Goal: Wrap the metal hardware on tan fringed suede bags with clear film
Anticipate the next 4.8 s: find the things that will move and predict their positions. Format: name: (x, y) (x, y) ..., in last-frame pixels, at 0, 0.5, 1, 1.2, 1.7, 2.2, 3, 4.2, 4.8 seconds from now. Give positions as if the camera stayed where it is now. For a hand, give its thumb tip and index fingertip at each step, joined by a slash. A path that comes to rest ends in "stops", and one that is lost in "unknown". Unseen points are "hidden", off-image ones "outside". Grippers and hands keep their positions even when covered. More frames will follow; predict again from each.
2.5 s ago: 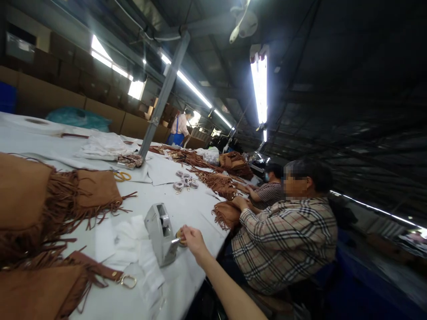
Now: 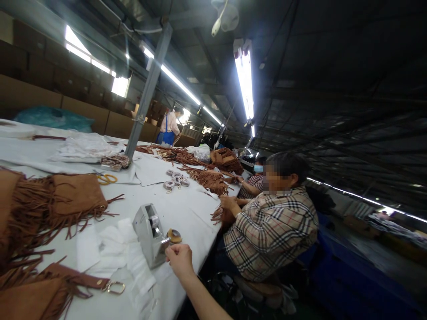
tan fringed suede bag: (32, 298) (32, 298) outside outside outside outside outside hidden hidden
right hand: (170, 250)/(164, 257) (174, 255)/(171, 266) outside outside unknown

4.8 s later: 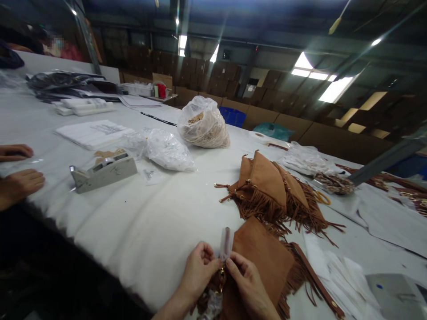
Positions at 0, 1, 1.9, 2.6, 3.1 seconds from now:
clear film wrap: (225, 244) (237, 261) (239, 275) (237, 262) (243, 268)
left hand: (222, 259)/(217, 254) (214, 261)/(215, 249) (221, 265)/(225, 261) (220, 264)/(226, 270) (228, 265)/(230, 272)
right hand: (226, 258)/(218, 255) (230, 270)/(226, 263) (230, 269)/(228, 270) (227, 264)/(226, 255) (233, 264)/(229, 265)

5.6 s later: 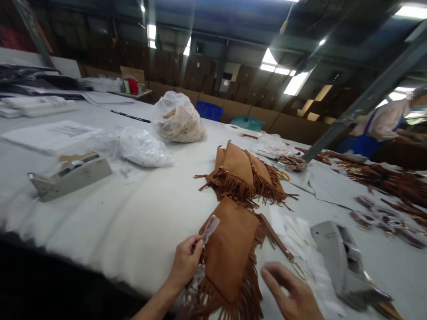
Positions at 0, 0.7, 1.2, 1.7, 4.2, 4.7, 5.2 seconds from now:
tan fringed suede bag: (230, 249) (239, 238) (238, 237) (237, 238) hidden hidden (143, 216)
brown wrist strap with gold clasp: (282, 246) (282, 246) (282, 246) (282, 246) (282, 246) (281, 241) (271, 234)
clear film wrap: (210, 228) (210, 226) (211, 227) (202, 223) (186, 224) stops
right hand: (248, 269)/(246, 274) (201, 237)/(203, 237) (199, 236)/(202, 244) (201, 232)/(204, 238) (231, 265)/(221, 242) (286, 248)/(285, 250) (275, 244)/(273, 242)

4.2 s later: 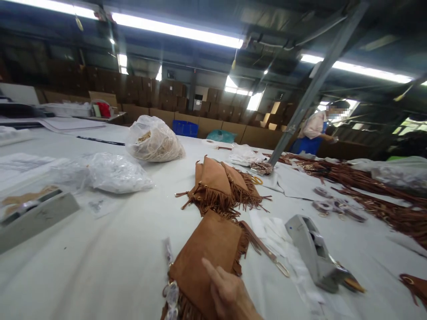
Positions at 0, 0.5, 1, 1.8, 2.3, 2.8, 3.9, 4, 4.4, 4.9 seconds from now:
tan fringed suede bag: (216, 180) (216, 180) (216, 180) (215, 180) (216, 193) (187, 292) (192, 280) (192, 280) (192, 280) (187, 270)
brown wrist strap with gold clasp: (264, 247) (259, 243) (248, 238) hidden hidden (267, 253) (219, 275) (211, 280) (189, 285) (179, 266)
right hand: (216, 281)/(204, 260) (263, 249)/(263, 250) (252, 247)/(251, 246) (224, 184)/(223, 187) (228, 188)/(225, 184) (261, 285)/(256, 292) (216, 257)/(216, 269) (208, 261)/(205, 273) (184, 276)/(175, 265) (171, 250)/(170, 252)

